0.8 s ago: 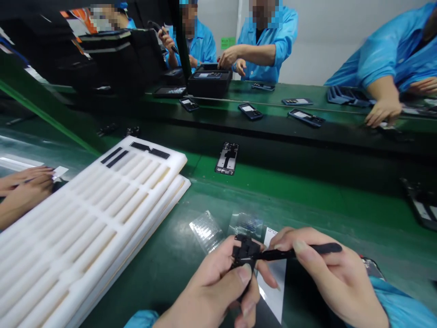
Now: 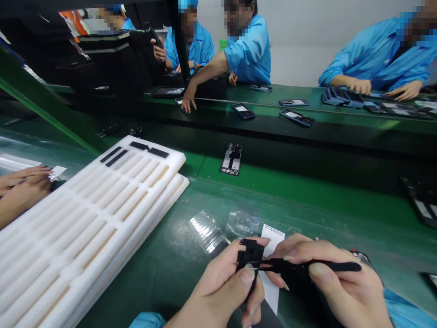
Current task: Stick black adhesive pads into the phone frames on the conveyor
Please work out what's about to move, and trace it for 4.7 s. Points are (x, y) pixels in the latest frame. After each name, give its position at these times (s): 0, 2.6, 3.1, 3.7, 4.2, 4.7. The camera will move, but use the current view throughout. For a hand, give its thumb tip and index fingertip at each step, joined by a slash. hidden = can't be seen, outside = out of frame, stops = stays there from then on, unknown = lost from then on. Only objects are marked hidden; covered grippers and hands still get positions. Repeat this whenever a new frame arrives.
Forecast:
black tweezers: (311, 266) hidden hidden (318, 241) (309, 240) (305, 233)
small stack of black plastic covers: (250, 257) hidden hidden (242, 246) (264, 248) (265, 248)

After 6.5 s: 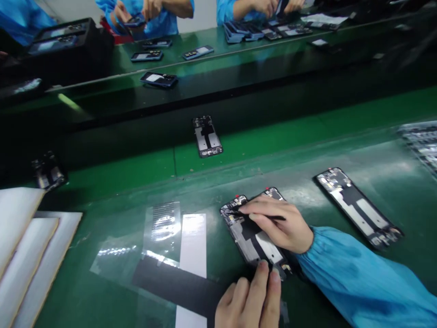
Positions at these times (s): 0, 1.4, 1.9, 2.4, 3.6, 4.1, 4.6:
black tweezers: (263, 216) hidden hidden hidden hidden hidden (194, 233)
small stack of black plastic covers: hidden outside (148, 321) (124, 310) hidden hidden (93, 306)
open phone frame: (251, 239) (241, 229) (199, 164) stops
open phone frame: (207, 136) (207, 136) (238, 130) hidden (192, 272) stops
left hand: (262, 290)/(273, 276) outside/(176, 292) unknown
right hand: (255, 215)/(240, 214) (253, 266)/(241, 211) (201, 138)/(220, 134) unknown

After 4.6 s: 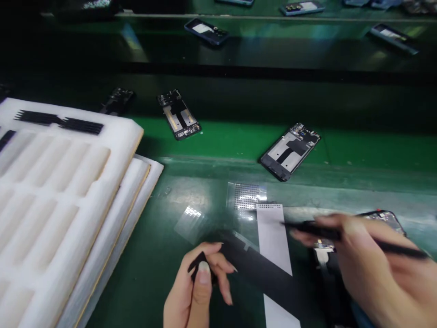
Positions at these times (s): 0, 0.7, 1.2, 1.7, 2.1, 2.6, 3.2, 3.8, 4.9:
black tweezers: (352, 239) (303, 189) (303, 191) (300, 254) (300, 253) (349, 215) (308, 219) (301, 211) (373, 236)
small stack of black plastic covers: (199, 267) hidden hidden (243, 257) (245, 263) (233, 247) (262, 240) hidden hidden
left hand: (202, 269)/(217, 250) (207, 246)/(238, 216) (216, 247)/(239, 219) (249, 265)/(263, 256) (247, 260)/(266, 252) (240, 249)/(242, 230) (241, 240)/(259, 216) (238, 242)/(258, 216) (307, 298)/(338, 271)
right hand: (336, 227)/(308, 225) (299, 181)/(285, 185) (306, 187)/(287, 189) (295, 244)/(274, 253) (296, 245)/(276, 253) (349, 204)/(317, 216) (300, 218)/(287, 215) (296, 208)/(280, 210) (369, 229)/(338, 231)

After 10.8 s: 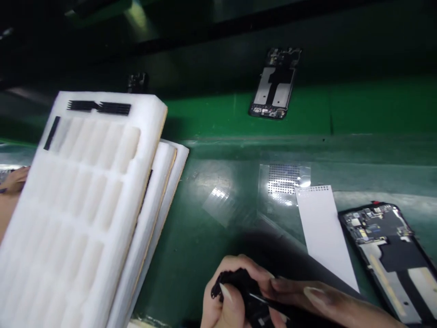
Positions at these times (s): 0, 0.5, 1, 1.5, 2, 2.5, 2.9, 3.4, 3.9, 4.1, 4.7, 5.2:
black tweezers: hidden hidden (359, 198) (326, 196) (402, 248) (420, 302) hidden hidden outside (395, 197) (377, 200) (400, 186)
thick stack of black plastic covers: hidden hidden hidden (237, 219) (252, 242) (276, 271) (280, 283) (282, 293) (239, 231) (293, 230) (271, 204) (292, 219)

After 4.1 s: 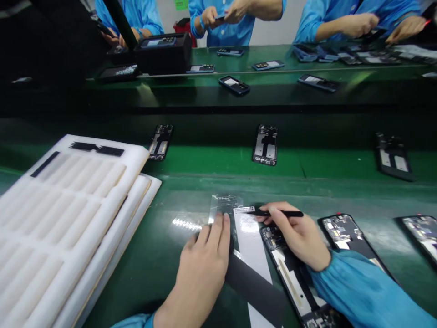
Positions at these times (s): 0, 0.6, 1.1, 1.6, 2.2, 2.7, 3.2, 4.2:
black tweezers: (274, 213) (268, 216) (273, 206) (305, 230) (346, 267) (425, 264) (421, 256) outside
thick stack of black plastic covers: (231, 244) (220, 226) (232, 237) (230, 259) (265, 307) outside outside hidden
left hand: (211, 246)/(227, 220) (216, 249)/(235, 218) (217, 246)/(237, 220) (239, 254)/(240, 242) (268, 282)/(274, 272) (322, 323)/(327, 308) (318, 321)/(330, 308) outside/(335, 305)
right hand: (272, 209)/(263, 214) (264, 215)/(254, 216) (270, 202)/(256, 214) (300, 225)/(279, 221) (333, 261)/(316, 244) (408, 254)/(395, 236) (410, 244)/(388, 216) outside/(407, 213)

